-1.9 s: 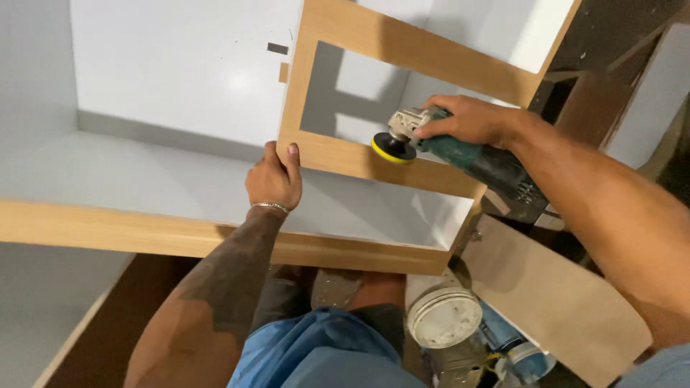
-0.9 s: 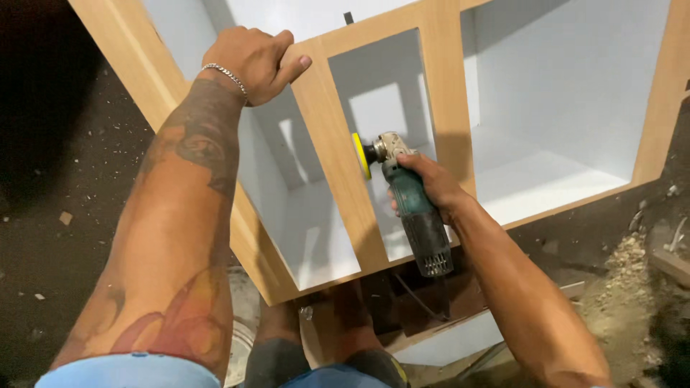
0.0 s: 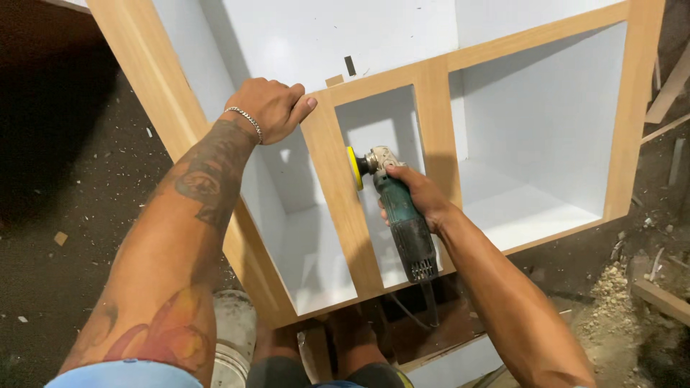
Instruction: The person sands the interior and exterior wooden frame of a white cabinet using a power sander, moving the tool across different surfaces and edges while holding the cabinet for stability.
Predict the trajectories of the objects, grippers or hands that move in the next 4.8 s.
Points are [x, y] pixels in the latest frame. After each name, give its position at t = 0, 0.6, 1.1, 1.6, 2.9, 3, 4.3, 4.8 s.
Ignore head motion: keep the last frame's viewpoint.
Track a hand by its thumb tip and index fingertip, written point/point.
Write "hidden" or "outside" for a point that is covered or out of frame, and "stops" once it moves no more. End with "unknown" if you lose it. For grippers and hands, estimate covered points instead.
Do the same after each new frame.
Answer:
teal power sander with yellow disc: [399, 208] [395, 189] [395, 188] [413, 243] [395, 185] [400, 186] [398, 182] [397, 173]
right hand: [385, 167]/[383, 182] [380, 144]/[379, 161] [377, 143]/[379, 157] [396, 197]/[398, 204] [376, 137]/[378, 153] [378, 140]/[381, 157] [377, 134]/[379, 155] [376, 123]/[378, 150]

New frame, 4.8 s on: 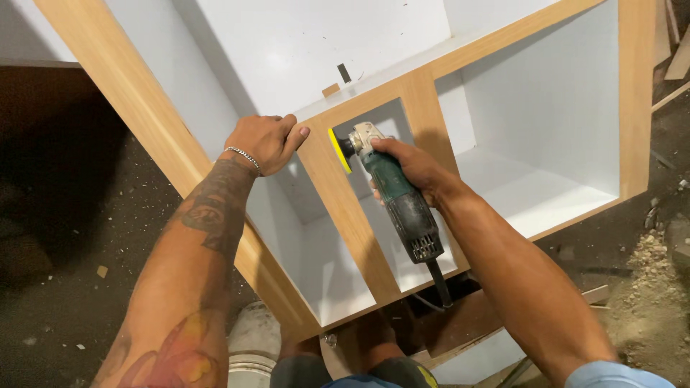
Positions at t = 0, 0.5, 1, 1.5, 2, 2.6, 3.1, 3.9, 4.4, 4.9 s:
teal power sander with yellow disc: [394, 186] [405, 201] [395, 187] [402, 194] [397, 186] [404, 193] [396, 184] [397, 184] [410, 198] [399, 187]
right hand: [366, 142]/[372, 166] [379, 158]/[382, 171] [370, 143]/[375, 154] [375, 152]/[379, 174] [371, 140]/[373, 169] [376, 151]/[381, 179] [369, 139]/[372, 170] [370, 137]/[373, 166] [382, 157]/[385, 171] [370, 143]/[376, 160]

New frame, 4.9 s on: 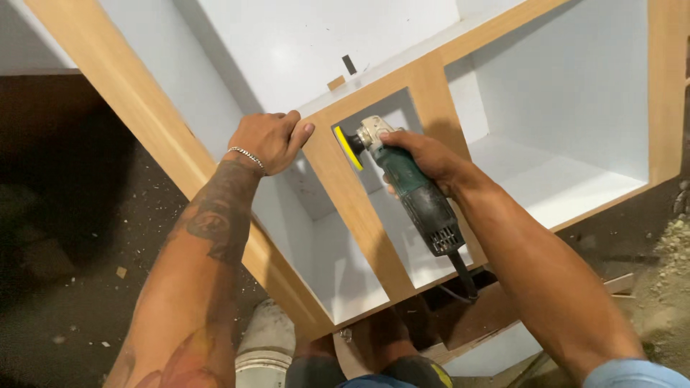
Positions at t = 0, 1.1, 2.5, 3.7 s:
teal power sander with yellow disc: [410, 181] [405, 179] [407, 187] [436, 260]
right hand: [377, 136]/[384, 154] [373, 134]/[380, 164] [377, 143]/[382, 172] [412, 216]/[417, 229]

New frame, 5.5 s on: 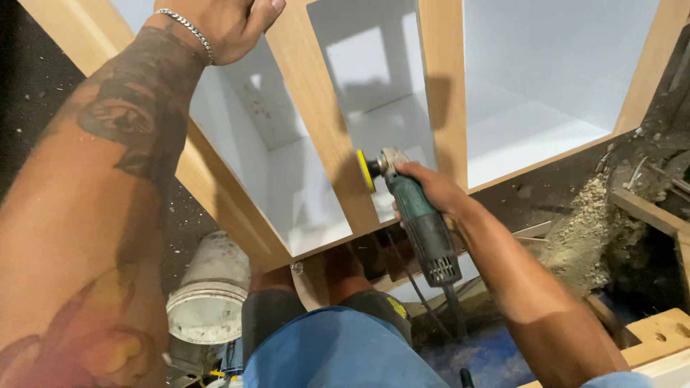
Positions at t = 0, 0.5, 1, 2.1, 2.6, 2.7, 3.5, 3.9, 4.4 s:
teal power sander with yellow disc: [415, 209] [415, 216] [503, 271] [475, 241] [434, 239] [432, 240] [428, 238] [421, 224] [445, 208]
right hand: [395, 164]/[393, 193] [392, 170]/[393, 197] [513, 241]/[486, 241] [481, 210]/[451, 226] [430, 205]/[413, 228] [428, 206]/[412, 230] [414, 210]/[413, 222] [408, 195]/[403, 209] [442, 171]/[419, 186]

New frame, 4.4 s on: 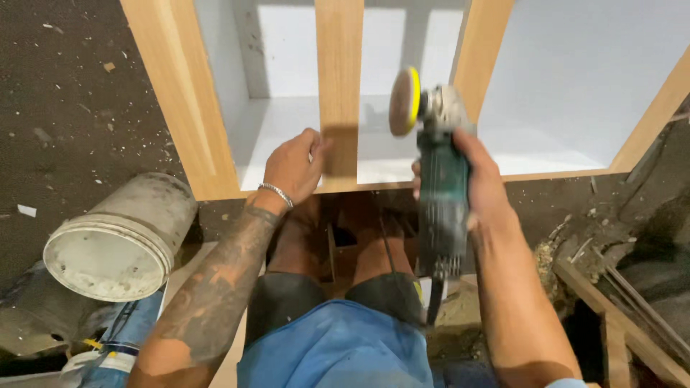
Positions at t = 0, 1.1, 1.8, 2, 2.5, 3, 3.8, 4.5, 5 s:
teal power sander with yellow disc: [443, 178] [406, 214] [404, 215] [406, 213] [407, 206] [408, 194] [406, 218] [403, 217] [409, 213]
left hand: [325, 144]/[316, 154] [331, 156]/[318, 168] stops
right hand: [456, 129]/[421, 146] [416, 180]/[395, 198] [411, 182]/[390, 201] [411, 180]/[391, 199] [408, 170]/[388, 193] [411, 157]/[388, 183] [409, 184]/[388, 204] [406, 182]/[386, 203] [413, 176]/[391, 199]

